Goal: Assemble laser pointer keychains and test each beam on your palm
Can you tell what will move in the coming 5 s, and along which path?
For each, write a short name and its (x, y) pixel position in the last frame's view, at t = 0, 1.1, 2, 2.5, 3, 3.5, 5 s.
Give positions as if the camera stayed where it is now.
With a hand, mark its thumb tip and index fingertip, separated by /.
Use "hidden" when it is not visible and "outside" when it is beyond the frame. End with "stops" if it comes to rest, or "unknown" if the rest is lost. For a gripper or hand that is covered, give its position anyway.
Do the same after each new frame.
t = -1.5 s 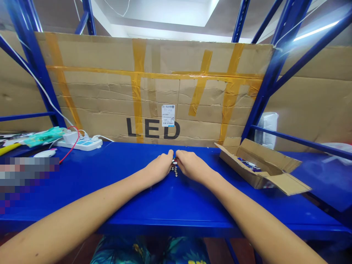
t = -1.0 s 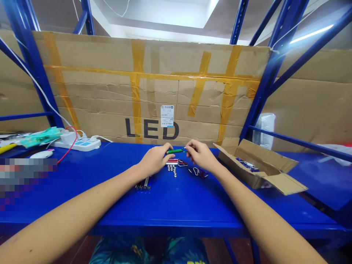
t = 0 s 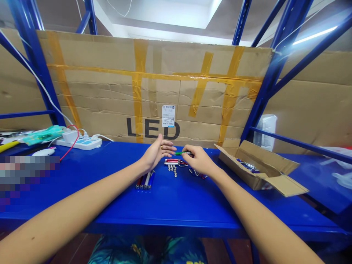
left hand: (162, 133)/(173, 145) (157, 132)/(172, 142) (157, 131)/(172, 141) (158, 132)/(172, 142) (158, 132)/(173, 143) (159, 132)/(172, 143) (173, 151)/(173, 149)
right hand: (184, 154)/(183, 158) (189, 151)/(187, 154) (188, 151)/(185, 155) (187, 153)/(185, 155) (188, 152)/(187, 155) (187, 152)/(188, 155) (183, 153)/(181, 148)

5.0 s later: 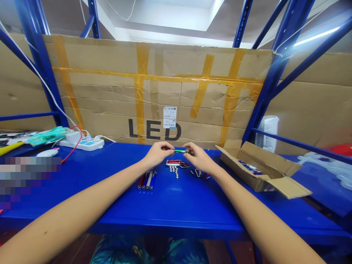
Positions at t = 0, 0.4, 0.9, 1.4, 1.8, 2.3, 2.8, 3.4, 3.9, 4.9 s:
green laser pointer: (179, 151) (177, 152) (175, 156) (174, 158) stops
blue laser pointer: (153, 180) (153, 180) (153, 180) (153, 180) (153, 180) (153, 180) (153, 180) (176, 163) (192, 151) (189, 153)
end cap with green carabiner: (188, 151) (187, 153) (184, 158) (183, 161) stops
left hand: (175, 152)/(175, 150) (172, 153)/(174, 150) (170, 154)/(172, 154) (169, 158)/(172, 157) (170, 158)/(172, 159) (172, 158)/(173, 159) (155, 168)/(156, 169) (161, 172)/(156, 169) (180, 178)/(177, 175) (172, 174)/(173, 177)
right hand: (184, 154)/(182, 149) (187, 154)/(186, 152) (187, 157)/(183, 157) (185, 160)/(182, 160) (183, 159)/(183, 163) (184, 157)/(185, 162) (174, 164)/(171, 168) (158, 194)/(161, 192) (192, 156)/(195, 152) (188, 158)/(185, 155)

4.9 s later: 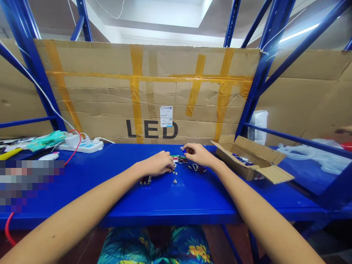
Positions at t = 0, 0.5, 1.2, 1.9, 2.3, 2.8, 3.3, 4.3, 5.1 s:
blue laser pointer: (186, 150) (186, 150) (184, 152) (179, 154) (182, 154) stops
left hand: (171, 170)/(173, 173) (169, 173)/(168, 174) (167, 174)/(166, 174) (173, 152)/(178, 152) (174, 155)/(177, 154) (174, 174)/(176, 176) (176, 161)/(177, 161) (174, 174)/(176, 177) (173, 168)/(178, 168)
right hand: (186, 155)/(182, 152) (186, 154)/(183, 153) (185, 156)/(181, 154) (181, 157)/(176, 156) (184, 157)/(179, 155) (185, 158)/(180, 157) stops

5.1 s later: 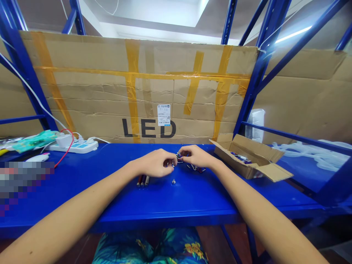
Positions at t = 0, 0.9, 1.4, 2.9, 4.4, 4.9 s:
blue laser pointer: (180, 155) (178, 153) (178, 153) (177, 154) (162, 150) (170, 153)
left hand: (171, 168)/(176, 168) (174, 154)/(174, 154) (174, 154)/(174, 155) (176, 156)/(175, 158) (167, 142)/(169, 141) (174, 154)/(174, 157)
right hand: (181, 159)/(179, 159) (179, 156)/(174, 157) (180, 154)/(178, 155) (179, 155)/(177, 158) (184, 165)/(184, 167) (176, 153)/(178, 154)

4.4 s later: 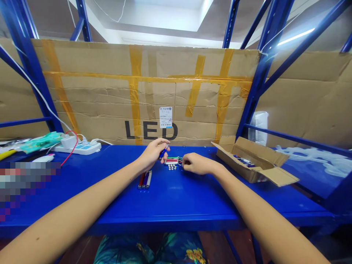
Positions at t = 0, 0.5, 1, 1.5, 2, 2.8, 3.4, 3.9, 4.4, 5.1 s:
blue laser pointer: (163, 153) (172, 155) (171, 156) (172, 155) (173, 155) (180, 155) (178, 152) (180, 154) stops
end cap with blue carabiner: hidden (180, 157) (179, 158) (179, 156) (179, 154) (188, 153) hidden hidden hidden hidden
left hand: (169, 144)/(170, 143) (176, 156)/(176, 159) (175, 157)/(175, 159) (172, 161)/(170, 164) (171, 158)/(169, 161) (176, 147)/(177, 149) (177, 154)/(179, 152) (159, 133)/(174, 141) stops
right hand: (186, 167)/(186, 169) (178, 155)/(180, 157) (180, 157)/(180, 159) (181, 159)/(177, 162) (181, 153)/(178, 155) (181, 156)/(178, 157) (178, 156)/(182, 161) stops

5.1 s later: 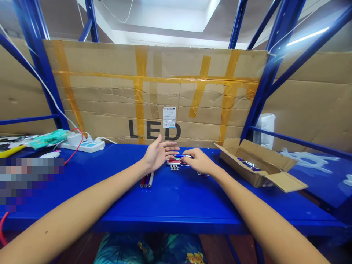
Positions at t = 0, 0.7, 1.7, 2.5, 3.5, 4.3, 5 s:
blue laser pointer: (184, 156) (184, 156) (183, 156) (185, 156) (186, 156) (183, 157) (176, 152)
left hand: (160, 134)/(176, 144) (161, 134)/(176, 144) (162, 134)/(177, 145) (163, 135)/(178, 146) (163, 134)/(178, 146) (180, 157)/(180, 154) (172, 150)/(173, 151)
right hand: (182, 158)/(184, 164) (184, 158)/(187, 164) (183, 158)/(185, 164) (183, 158)/(189, 164) (184, 157)/(188, 163) (179, 158)/(181, 162) (185, 151)/(183, 149)

